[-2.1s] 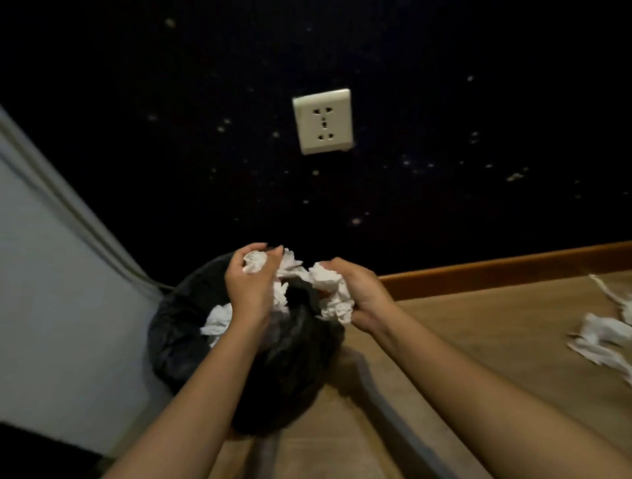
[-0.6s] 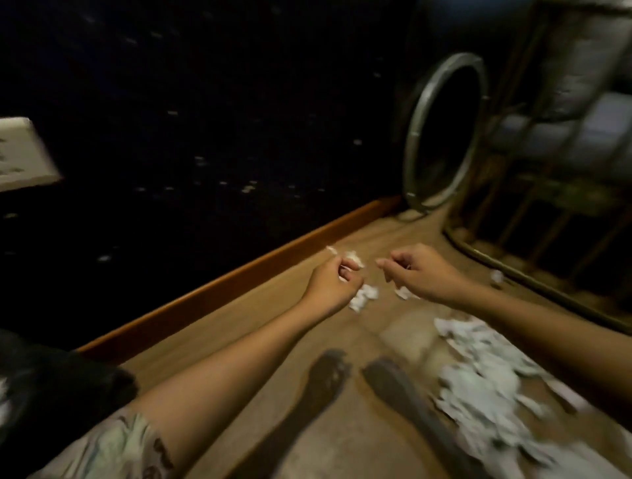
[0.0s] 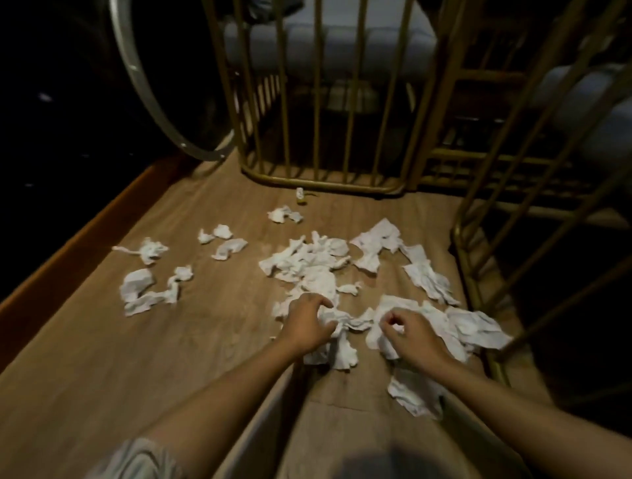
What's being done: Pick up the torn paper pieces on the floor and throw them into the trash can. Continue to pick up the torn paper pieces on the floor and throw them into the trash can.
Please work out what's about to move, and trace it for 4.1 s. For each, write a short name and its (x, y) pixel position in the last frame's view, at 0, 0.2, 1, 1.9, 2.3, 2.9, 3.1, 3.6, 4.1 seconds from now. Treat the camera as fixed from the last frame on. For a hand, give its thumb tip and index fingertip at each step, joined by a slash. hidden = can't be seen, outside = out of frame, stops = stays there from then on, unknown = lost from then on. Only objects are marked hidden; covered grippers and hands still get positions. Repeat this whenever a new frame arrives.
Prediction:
bunch of torn white tissue: (331, 338) (331, 338) (306, 378) (297, 401) (326, 433) (269, 315) (304, 316) (308, 361) (211, 281)
bunch of torn white tissue: (400, 321) (400, 321) (372, 350) (382, 351) (342, 321) (345, 341) (355, 350) (374, 352) (270, 271)
left hand: (337, 322)/(332, 308) (352, 355)/(339, 328) (285, 361)/(291, 369) (303, 402)/(307, 375) (338, 413)/(323, 414) (281, 292)/(286, 306) (311, 296)/(314, 291) (317, 364)/(314, 346) (212, 290)/(216, 279)
right hand: (380, 325)/(382, 331) (387, 371)/(414, 330) (355, 342)/(353, 339) (384, 350)/(370, 343) (335, 289)/(339, 317) (342, 361)/(341, 338) (362, 364)/(363, 349) (374, 352)/(364, 340) (254, 274)/(260, 271)

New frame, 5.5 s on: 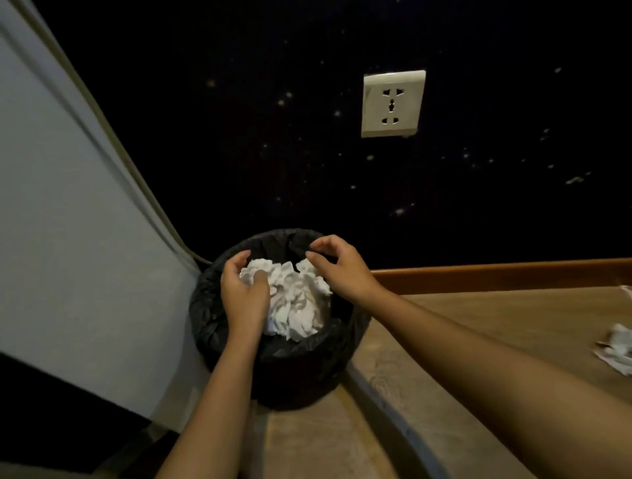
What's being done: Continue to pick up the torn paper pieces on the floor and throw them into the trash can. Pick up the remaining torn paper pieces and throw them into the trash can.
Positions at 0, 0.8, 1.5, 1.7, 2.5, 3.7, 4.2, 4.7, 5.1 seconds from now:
torn white tissue clump: outside outside outside outside outside outside outside outside (455, 217)
large wrinkled white tissue: hidden hidden hidden hidden outside outside outside outside (600, 248)
left hand: (257, 272)/(250, 252) (620, 306)/(629, 304) outside outside outside outside outside outside (470, 198)/(456, 209)
right hand: (306, 253)/(310, 248) outside outside outside outside outside outside outside (521, 230)/(523, 249)

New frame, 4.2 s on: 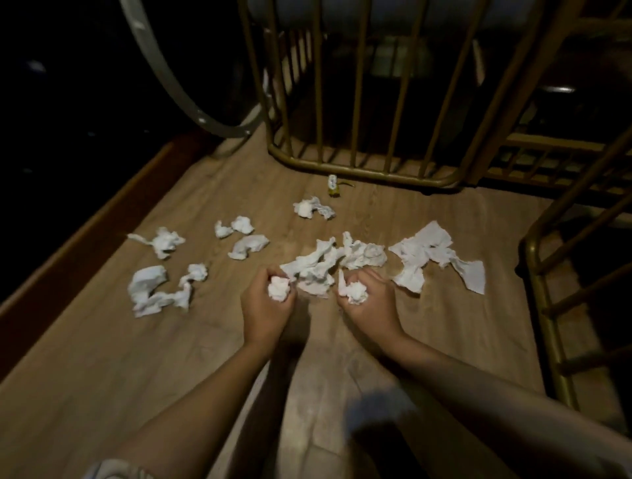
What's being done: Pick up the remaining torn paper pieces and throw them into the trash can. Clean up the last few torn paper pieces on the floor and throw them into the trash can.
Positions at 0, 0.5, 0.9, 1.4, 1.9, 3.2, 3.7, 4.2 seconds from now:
torn white tissue clump: (278, 288) outside hidden hidden hidden hidden hidden hidden
large wrinkled white tissue: (354, 290) outside hidden hidden hidden hidden hidden hidden
curled white tissue piece: (160, 290) (160, 290) (160, 290) (160, 290) (160, 290) (168, 282) (177, 291) hidden
small oblong tissue scrap: (248, 246) (248, 246) (248, 246) hidden hidden (228, 266) hidden hidden
left hand: (294, 288)/(288, 282) outside unknown
right hand: (336, 292)/(344, 287) outside/(7, 304) unknown

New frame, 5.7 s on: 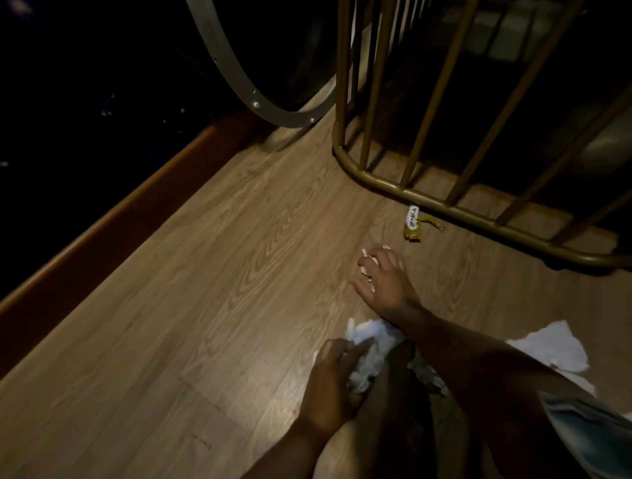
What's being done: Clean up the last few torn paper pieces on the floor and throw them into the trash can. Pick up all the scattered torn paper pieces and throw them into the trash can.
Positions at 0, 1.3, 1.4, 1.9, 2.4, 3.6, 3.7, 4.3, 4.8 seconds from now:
twisted white tissue scrap: (373, 265) (330, 266) (276, 269) outside hidden hidden hidden hidden hidden
crumpled white tissue piece: (367, 351) (218, 343) (176, 344) outside hidden hidden hidden hidden hidden
small yellow wrapper: (413, 223) (338, 242) (273, 241) outside hidden hidden hidden hidden hidden
left hand: (374, 377)/(375, 343) (232, 330)/(223, 327) (186, 333)/(180, 319) outside unknown
right hand: (352, 279)/(360, 263) (318, 270)/(329, 264) (265, 279)/(271, 261) outside unknown

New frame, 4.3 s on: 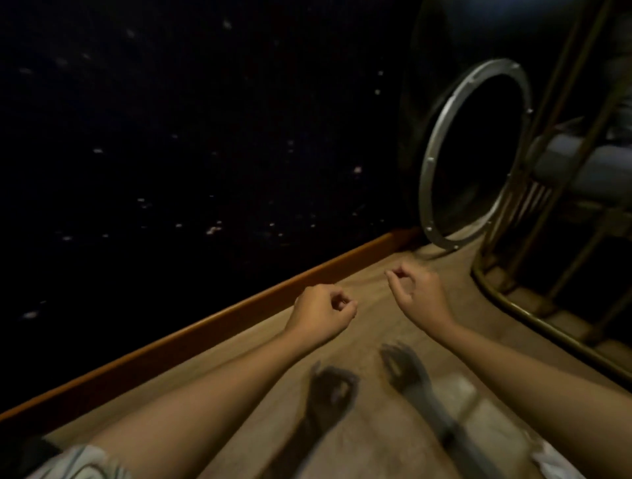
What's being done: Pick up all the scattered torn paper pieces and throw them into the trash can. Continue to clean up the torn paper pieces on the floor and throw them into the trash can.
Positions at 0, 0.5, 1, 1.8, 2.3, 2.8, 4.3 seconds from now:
wrinkled white tissue scrap: hidden (572, 456) (615, 469) outside (558, 466) (351, 313) hidden
flat torn white tissue: (553, 461) (553, 461) (553, 461) outside outside (425, 306) hidden
left hand: (357, 301)/(353, 313) (509, 403)/(502, 379) outside/(613, 459) outside outside (357, 306)/(354, 291) outside
right hand: (389, 274)/(387, 279) (565, 399)/(556, 394) outside outside (622, 461)/(618, 476) (400, 294)/(405, 303) outside

